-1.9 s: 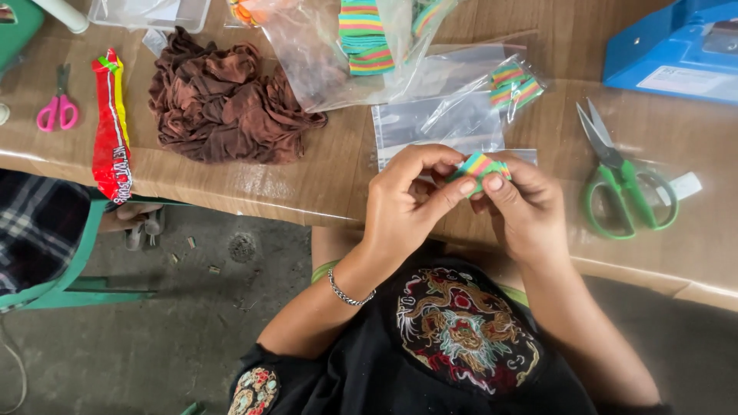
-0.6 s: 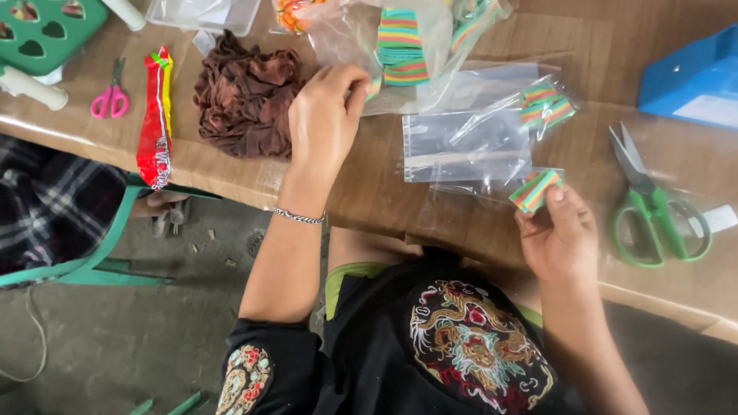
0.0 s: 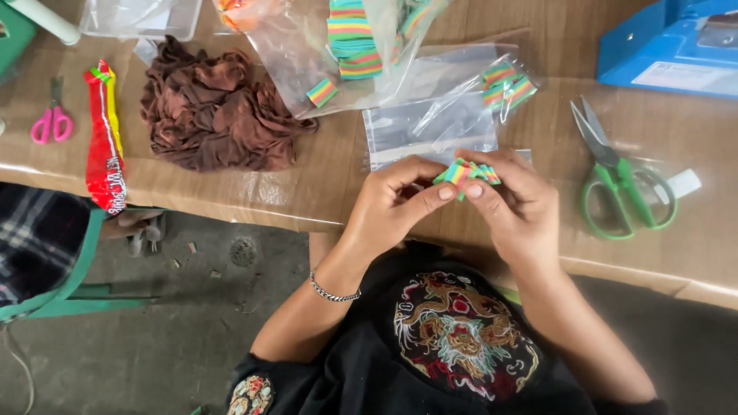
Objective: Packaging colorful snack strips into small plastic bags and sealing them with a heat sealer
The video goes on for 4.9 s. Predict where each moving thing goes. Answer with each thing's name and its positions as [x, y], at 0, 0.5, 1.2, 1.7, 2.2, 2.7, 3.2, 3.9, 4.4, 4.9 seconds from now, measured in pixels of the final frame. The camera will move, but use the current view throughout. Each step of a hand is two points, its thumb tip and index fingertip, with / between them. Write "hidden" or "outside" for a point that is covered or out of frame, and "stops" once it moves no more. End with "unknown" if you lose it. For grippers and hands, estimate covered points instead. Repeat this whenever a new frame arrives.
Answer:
bunch of rainbow candy strips: [466, 174] [452, 202] [459, 217] [462, 223] [461, 216] [464, 215] [467, 226] [461, 221] [368, 161] [399, 160]
left hand: [455, 192]/[453, 179] [432, 216]/[430, 192] [436, 229]/[435, 202] [443, 228]/[436, 203] [449, 215]/[441, 200] [452, 214]/[443, 201] [450, 222]/[444, 209] [449, 223]/[443, 206] [365, 169]/[352, 176] [398, 168]/[386, 165]
right hand: [467, 185]/[467, 157] [488, 227]/[509, 205] [481, 259]/[483, 235] [487, 262]/[488, 246] [481, 254]/[478, 248] [486, 252]/[479, 239] [488, 267]/[492, 241] [495, 264]/[496, 234] [407, 178]/[454, 141] [462, 120]/[464, 126]

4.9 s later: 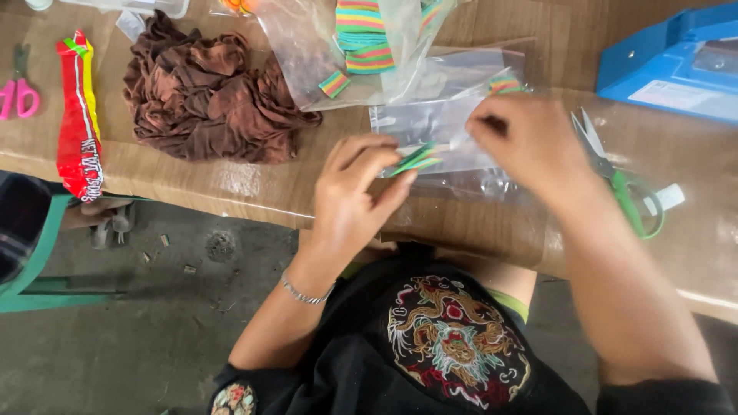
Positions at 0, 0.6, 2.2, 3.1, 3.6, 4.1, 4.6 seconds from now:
bunch of rainbow candy strips: [413, 160] [564, 89] hidden [522, 223] [503, 201] [499, 210] [530, 215]
small clear plastic bag with candy strips: [479, 101] [562, 108] [697, 137] [548, 238] [571, 194] [586, 216] [661, 217]
left hand: [411, 168]/[399, 165] [552, 73]/[538, 76] unknown
right hand: [471, 124]/[471, 130] [547, 79]/[540, 92] [540, 222]/[527, 151] [485, 263]/[481, 231] [488, 273]/[483, 172] [489, 260]/[493, 198] [502, 234]/[497, 186]

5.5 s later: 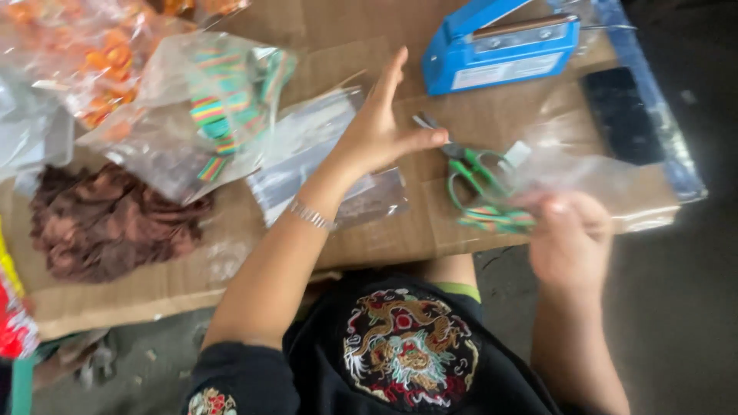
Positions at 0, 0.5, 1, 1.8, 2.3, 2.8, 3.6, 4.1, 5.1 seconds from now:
bunch of rainbow candy strips: [496, 218] [578, 208] [535, 88] [481, 55] [495, 51] [487, 73] [470, 79] [471, 77] [480, 64]
small clear plastic bag with candy strips: [540, 190] [638, 182] [574, 43] [494, 17] [513, 10] [490, 41] [470, 58] [470, 62] [477, 59]
blue heat sealer: [502, 53] [496, 50] [469, 61] [453, 81] [453, 81] [453, 81] [453, 81] [453, 81] [466, 62]
left hand: [442, 135]/[401, 50] [450, 82]/[439, 30] [460, 58]/outside [372, 60]/[350, 43] [505, 4]/outside [455, 28]/[450, 30] [414, 39]/[432, 43] [434, 15]/outside [438, 27]/[456, 35]
right hand: [551, 207]/[543, 210] [647, 194]/[626, 199] [591, 44]/[580, 57] [518, 4]/[495, 20] [548, 2]/[510, 17] [526, 18]/[521, 30] [493, 20]/[491, 29] [492, 26]/[492, 36] outside/[484, 20]

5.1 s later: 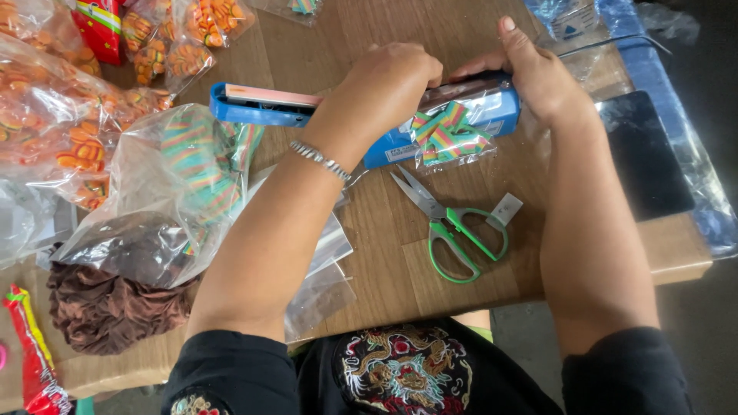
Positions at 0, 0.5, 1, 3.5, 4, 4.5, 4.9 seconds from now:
bunch of rainbow candy strips: [450, 135] [463, 138] [463, 138] [463, 138] [463, 138] [463, 138] [454, 152]
small clear plastic bag with candy strips: [452, 119] [447, 122] [457, 124] [465, 140] [462, 131] [454, 122] [455, 116]
blue heat sealer: [438, 124] [438, 123] [444, 120] [485, 114] [475, 112] [443, 121] [432, 125]
left hand: [406, 83]/[428, 89] [211, 88]/[225, 84] unknown
right hand: [505, 16]/[456, 74] [513, 17]/[460, 76] [517, 21]/[476, 76] [520, 60]/[516, 76] [528, 51]/[515, 72] [531, 15]/[466, 74] [497, 38]/[536, 50]

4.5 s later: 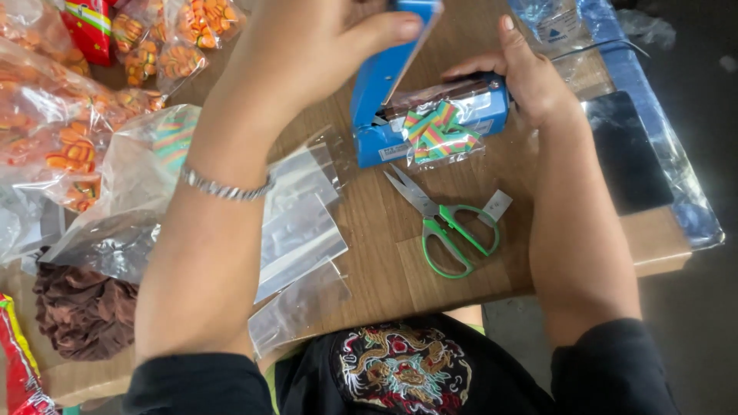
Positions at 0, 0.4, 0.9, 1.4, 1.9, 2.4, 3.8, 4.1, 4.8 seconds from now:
bunch of rainbow candy strips: [441, 133] [444, 149] [443, 146] [442, 137] [448, 131] [454, 129] [442, 131] [445, 131] [442, 142]
small clear plastic bag with candy strips: [438, 121] [440, 116] [438, 105] [431, 102] [441, 90] [452, 85] [439, 102] [443, 109] [435, 113]
blue heat sealer: [428, 120] [418, 124] [404, 130] [406, 130] [408, 127] [428, 125] stops
left hand: [388, 29]/[347, 26] [232, 94]/[241, 84] [226, 102]/[239, 90] [221, 105]/[237, 91] [218, 108]/[189, 72] [426, 79]/[408, 49] [397, 89]/[408, 46] [396, 83]/[410, 55] unknown
right hand: [507, 17]/[449, 75] [476, 40]/[515, 52] [464, 69]/[464, 66] [456, 63]/[463, 61] [464, 30]/[465, 36] [464, 29]/[467, 37] [485, 37]/[458, 23] [487, 43]/[444, 76] [500, 74]/[457, 76]

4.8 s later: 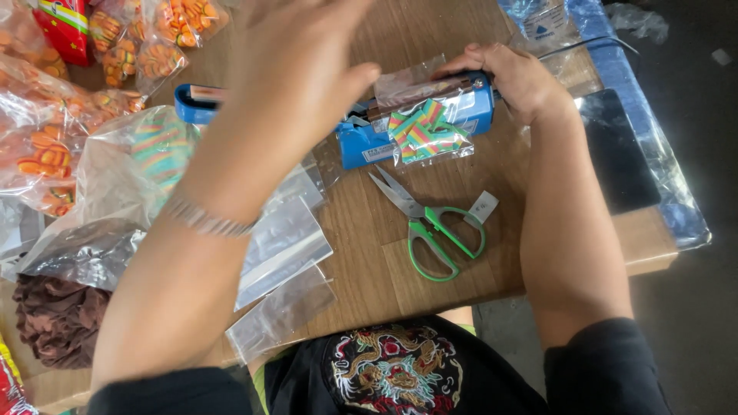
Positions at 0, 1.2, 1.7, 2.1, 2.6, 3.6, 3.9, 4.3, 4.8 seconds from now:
bunch of rainbow candy strips: [428, 131] [428, 131] [428, 131] [428, 131] [428, 131] [428, 131] [428, 131] [428, 131] [414, 139]
small clear plastic bag with candy strips: [422, 111] [424, 118] [436, 143] [440, 133] [428, 131] [422, 130] [420, 122] [415, 108] [414, 99]
blue heat sealer: [413, 122] [413, 126] [447, 124] [419, 127] [407, 128] [414, 126] [410, 128] [404, 127] [390, 124]
right hand: [488, 70]/[444, 72] [476, 68]/[438, 81] [495, 50]/[481, 69] [510, 25]/[460, 85] [499, 27]/[467, 74] [490, 42]/[476, 65] [484, 34]/[437, 81] [457, 53]/[439, 61] [446, 54]/[459, 6]

